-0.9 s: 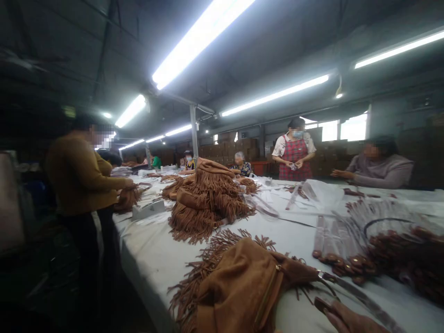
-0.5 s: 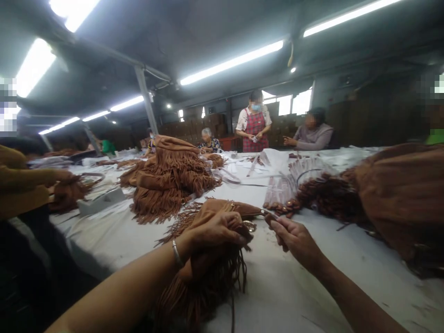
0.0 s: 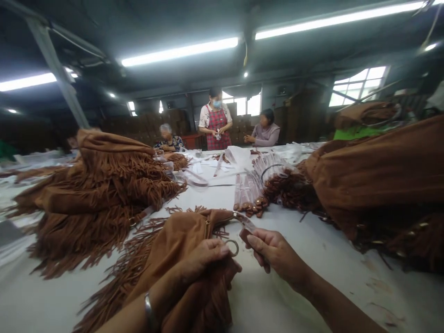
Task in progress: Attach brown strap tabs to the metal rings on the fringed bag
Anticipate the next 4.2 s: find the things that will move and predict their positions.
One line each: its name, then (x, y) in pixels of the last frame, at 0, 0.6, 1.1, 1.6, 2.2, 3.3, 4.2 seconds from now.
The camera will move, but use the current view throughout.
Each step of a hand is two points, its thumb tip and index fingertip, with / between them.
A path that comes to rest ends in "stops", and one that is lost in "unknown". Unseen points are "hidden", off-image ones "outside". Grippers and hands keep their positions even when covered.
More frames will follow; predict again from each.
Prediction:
left hand: (228, 248)/(227, 254) (226, 245)/(224, 252) (231, 257)/(228, 262) (238, 274)/(234, 278) (238, 264)/(234, 274) (242, 243)/(255, 268) (243, 243)/(245, 254)
right hand: (246, 234)/(248, 248) (232, 244)/(236, 252) (236, 244)/(241, 256) (244, 276)/(249, 274) (246, 254)/(248, 263) (243, 260)/(247, 255) (247, 242)/(249, 254)

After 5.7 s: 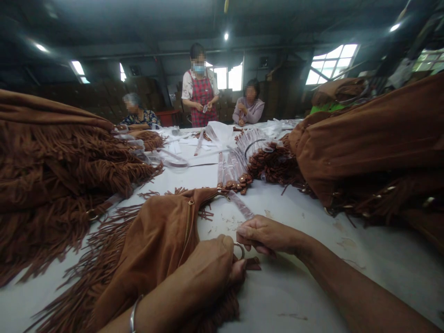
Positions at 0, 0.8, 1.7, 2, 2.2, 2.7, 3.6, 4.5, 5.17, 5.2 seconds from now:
brown fringed suede bag: (160, 254) (159, 257) (155, 254) (155, 253) (155, 252) (158, 255) (158, 255) (144, 270) (148, 264) (149, 265)
left hand: (247, 261)/(231, 257) (245, 276)/(236, 264) (245, 276)/(234, 265) (237, 263)/(226, 258) (238, 264)/(230, 264) (247, 267)/(243, 260) (243, 259)/(236, 248) (226, 257)/(241, 262) (230, 272)/(245, 282) (231, 273)/(245, 283)
right hand: (236, 231)/(248, 247) (243, 252)/(257, 263) (244, 253)/(257, 268) (237, 256)/(252, 273) (242, 252)/(256, 260) (250, 246)/(257, 253) (245, 266)/(247, 261) (239, 277)/(242, 273) (260, 261)/(263, 271) (263, 262)/(265, 274)

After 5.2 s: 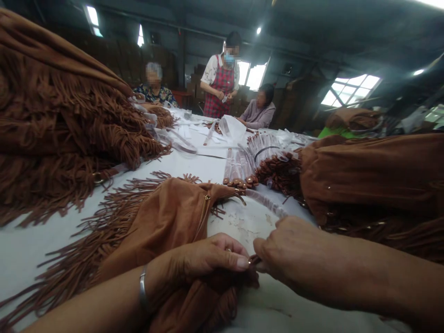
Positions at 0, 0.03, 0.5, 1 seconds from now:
plastic-wrapped brown strap: (269, 204) (269, 204) (275, 215) (276, 223)
left hand: (249, 265)/(255, 276) (249, 266)/(255, 276) (255, 270)/(254, 281) (252, 278)/(255, 279)
right hand: (273, 261)/(274, 270) (275, 262)/(275, 273) (266, 270)/(267, 275) (262, 281)/(264, 294)

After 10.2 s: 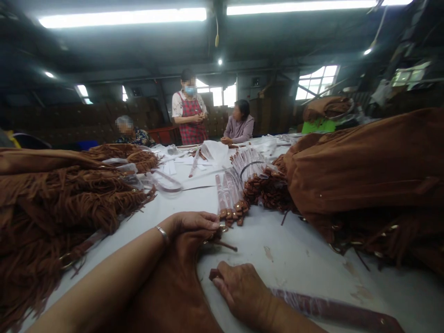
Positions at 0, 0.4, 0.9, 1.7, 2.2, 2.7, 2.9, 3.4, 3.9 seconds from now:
brown fringed suede bag: (170, 296) (157, 326) outside (119, 332) (117, 301) outside outside outside (110, 313)
plastic-wrapped brown strap: (319, 308) (317, 314) outside (211, 268) (212, 255) outside outside outside (213, 262)
left hand: (218, 228)/(219, 231) (216, 253)/(209, 247) (203, 275)/(201, 257) (202, 292)/(199, 271) (203, 292)/(207, 272) (196, 295)/(197, 284) (195, 291)/(195, 280) (196, 294)/(201, 282) (204, 286)/(207, 266)
right hand: (217, 281)/(215, 277) (220, 266)/(223, 273) (218, 264)/(224, 269) (202, 270)/(202, 278) (204, 256)/(210, 285) (202, 264)/(207, 278) (203, 261)/(206, 270) (201, 266)/(203, 279) (204, 262)/(209, 286)

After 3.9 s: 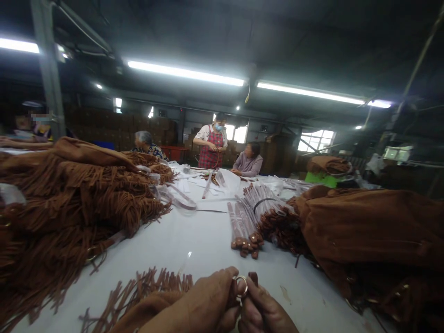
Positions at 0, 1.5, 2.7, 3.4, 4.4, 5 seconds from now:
brown fringed suede bag: (153, 313) outside (155, 306) outside (161, 308) outside
plastic-wrapped brown strap: (253, 280) outside hidden outside (259, 290) outside
left hand: (240, 305)/(240, 287) (234, 320)/(239, 314) (229, 314)/(231, 314) (238, 315)/(239, 288) (238, 316)/(238, 304) (237, 296)/(232, 280)
right hand: (247, 278)/(248, 304) (245, 293)/(249, 310) unknown

